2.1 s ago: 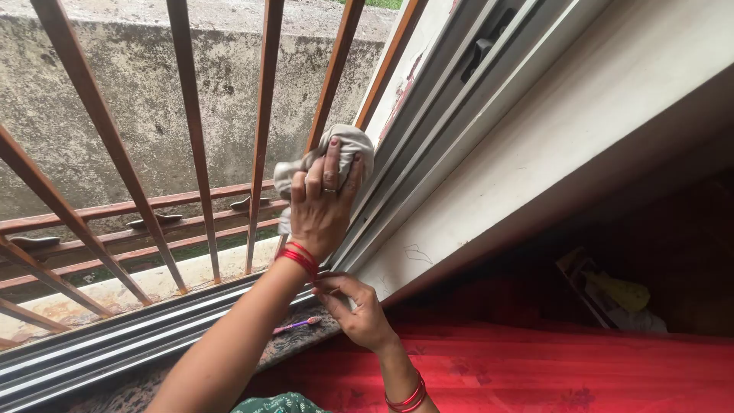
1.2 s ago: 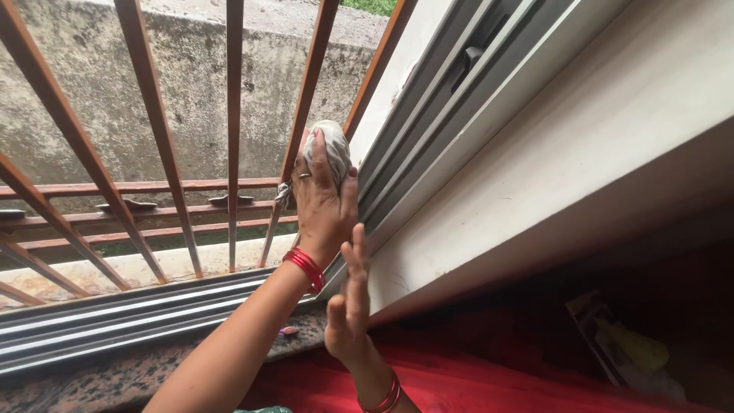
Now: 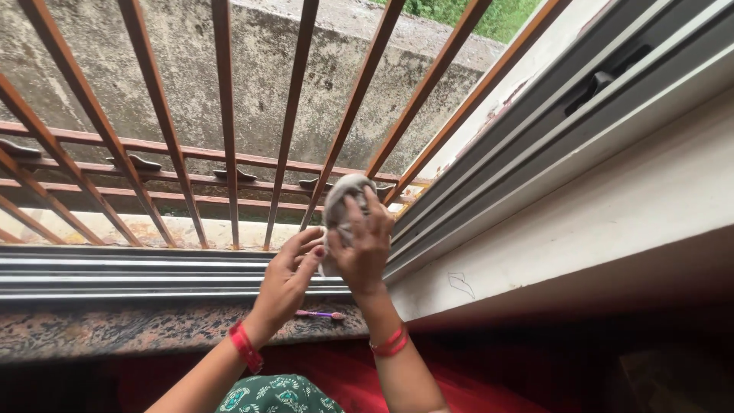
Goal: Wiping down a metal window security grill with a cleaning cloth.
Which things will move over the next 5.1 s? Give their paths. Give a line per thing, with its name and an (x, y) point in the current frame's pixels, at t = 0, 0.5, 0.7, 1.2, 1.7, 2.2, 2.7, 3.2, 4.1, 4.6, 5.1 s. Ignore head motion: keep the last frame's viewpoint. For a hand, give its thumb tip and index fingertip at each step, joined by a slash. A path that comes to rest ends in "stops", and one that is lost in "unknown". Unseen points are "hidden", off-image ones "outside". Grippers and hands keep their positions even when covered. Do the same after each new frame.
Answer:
light grey cleaning cloth: (345, 209) (326, 206) (314, 241) (355, 201) (352, 213) (338, 217) (313, 215) (292, 245) (283, 223) (235, 218) (225, 230)
left hand: (318, 253)/(321, 229) (290, 258)/(297, 241) (281, 256)/(290, 240) (277, 250)/(287, 239) (277, 230)/(279, 212) (269, 235)/(275, 223) (259, 242)/(266, 230) (252, 246)/(259, 238) (236, 244)/(242, 237) (198, 239)/(207, 232) (189, 245)/(197, 238)
right hand: (333, 228)/(349, 197) (317, 221)/(334, 184) (315, 251)/(324, 213) (345, 221)/(368, 186) (343, 223)/(367, 200) (333, 219)/(362, 197) (311, 230)/(332, 191) (294, 248)/(305, 210) (280, 241)/(297, 201) (243, 236)/(250, 191) (231, 221)/(245, 181)

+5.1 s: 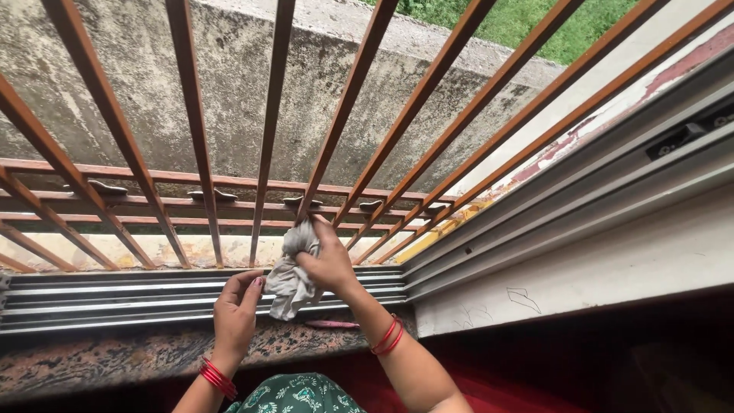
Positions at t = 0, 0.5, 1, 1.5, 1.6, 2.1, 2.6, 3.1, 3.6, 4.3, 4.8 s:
light grey cleaning cloth: (295, 266) (291, 278) (254, 258) (249, 278) (236, 272) (201, 245) (174, 265) (152, 235) (126, 260) (83, 260) outside
left hand: (258, 282)/(262, 273) (255, 283)/(259, 274) (227, 288)/(233, 279) (226, 285)/(223, 269) (223, 287)/(217, 255) (196, 268)/(201, 251) (181, 281)/(177, 259) (134, 247)/(167, 223) (127, 269)/(154, 245) (96, 269)/(77, 253) (43, 166)/outside
right hand: (301, 257)/(310, 215) (305, 290)/(292, 245) (261, 260)/(267, 220) (256, 293)/(261, 246) (233, 295)/(248, 247) (215, 250)/(215, 217) (192, 304)/(184, 257) (159, 246)/(167, 211) (142, 282)/(127, 250) (126, 307)/(91, 243) (94, 283)/(55, 227)

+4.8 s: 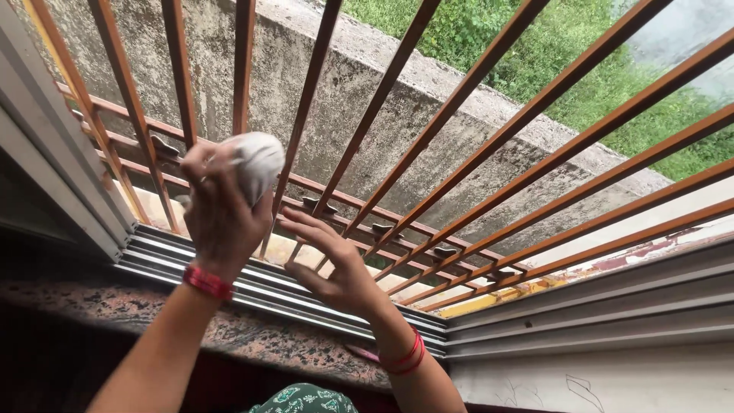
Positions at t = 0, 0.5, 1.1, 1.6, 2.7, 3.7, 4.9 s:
light grey cleaning cloth: (250, 168) (240, 175) (282, 177) (202, 169) (140, 136) (110, 186) (178, 218)
left hand: (269, 178)/(229, 147) (256, 189)/(267, 159) (301, 200)/(298, 159) (219, 182)/(186, 149) (165, 156)/(137, 120) (134, 201)/(96, 179) (199, 224)/(162, 206)
right hand: (285, 273)/(281, 225) (338, 209)/(336, 197) (321, 204)/(321, 185) (322, 207)/(319, 189) (321, 208)/(319, 196) (320, 210)/(318, 200) (319, 216)/(318, 207)

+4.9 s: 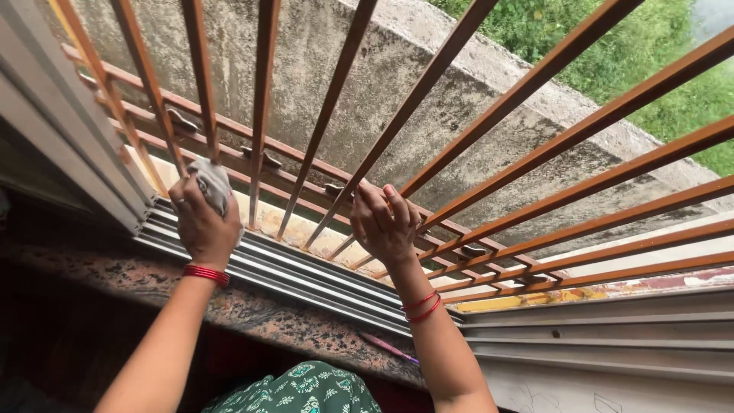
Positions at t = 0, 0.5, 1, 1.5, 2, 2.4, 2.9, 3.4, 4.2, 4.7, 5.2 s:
light grey cleaning cloth: (210, 187) (243, 219) (273, 250) (191, 224) (194, 237) (265, 283) (376, 329) (431, 353) (485, 278) (457, 264) (483, 277)
left hand: (230, 194)/(195, 174) (262, 227)/(232, 209) (279, 260)/(277, 243) (197, 232)/(189, 212) (208, 251)/(199, 225) (276, 283)/(280, 263) (379, 328)/(382, 316) (328, 326)/(325, 299) (352, 316)/(354, 298) (344, 317)/(348, 304) (335, 315)/(339, 301)
right hand: (356, 199)/(357, 190) (362, 213)/(360, 200) (376, 294)/(377, 287) (360, 321)/(360, 316) (371, 337)/(371, 331) (359, 352)/(358, 346) (367, 346)/(395, 310) (418, 357)/(439, 332) (460, 259)/(471, 239) (439, 273)/(461, 240) (461, 286)/(516, 256)

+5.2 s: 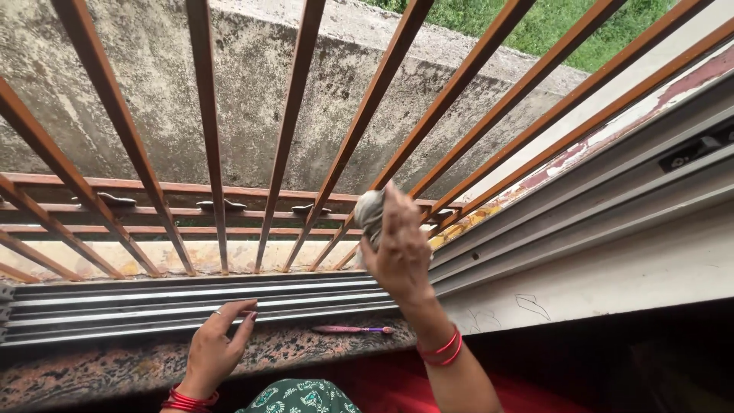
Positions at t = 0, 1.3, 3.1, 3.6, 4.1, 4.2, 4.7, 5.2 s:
light grey cleaning cloth: (374, 218) (272, 360) (308, 356) (305, 355) (301, 353) (300, 353) (192, 386) outside
left hand: (253, 316)/(253, 300) (219, 349)/(178, 327) (222, 400)/(135, 367) (195, 371)/(170, 363) (226, 399)/(156, 362) (229, 412)/(163, 362) outside outside
right hand: (361, 235)/(392, 185) (280, 377)/(263, 358) (327, 362)/(315, 356) unknown

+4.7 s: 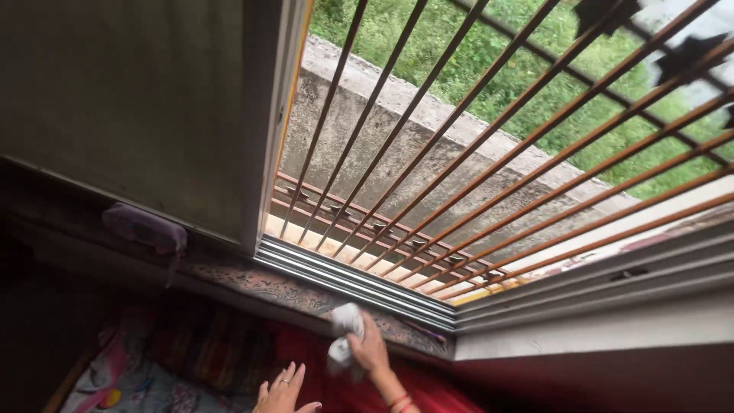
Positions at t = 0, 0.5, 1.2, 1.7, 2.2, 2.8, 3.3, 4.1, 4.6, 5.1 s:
light grey cleaning cloth: (345, 334) (300, 385) (361, 154) outside (317, 122) (404, 3) (341, 142) (387, 126) (428, 153) (423, 150)
left hand: (318, 404)/(300, 364) outside/(284, 358) (339, 260)/(281, 200) (321, 220)/(311, 191) (283, 202)/(285, 182) (322, 136)/(324, 118) (341, 131)/(342, 110) (357, 132)/(356, 115) (415, 122)/(395, 82) (433, 122)/(423, 77)
right hand: (351, 334)/(360, 312) (317, 381)/(311, 369) (358, 172)/(395, 119) outside (310, 134)/(299, 103) (382, 22)/outside (333, 169)/(339, 138) (379, 141)/(382, 124) (414, 164)/(429, 144) (406, 158)/(410, 147)

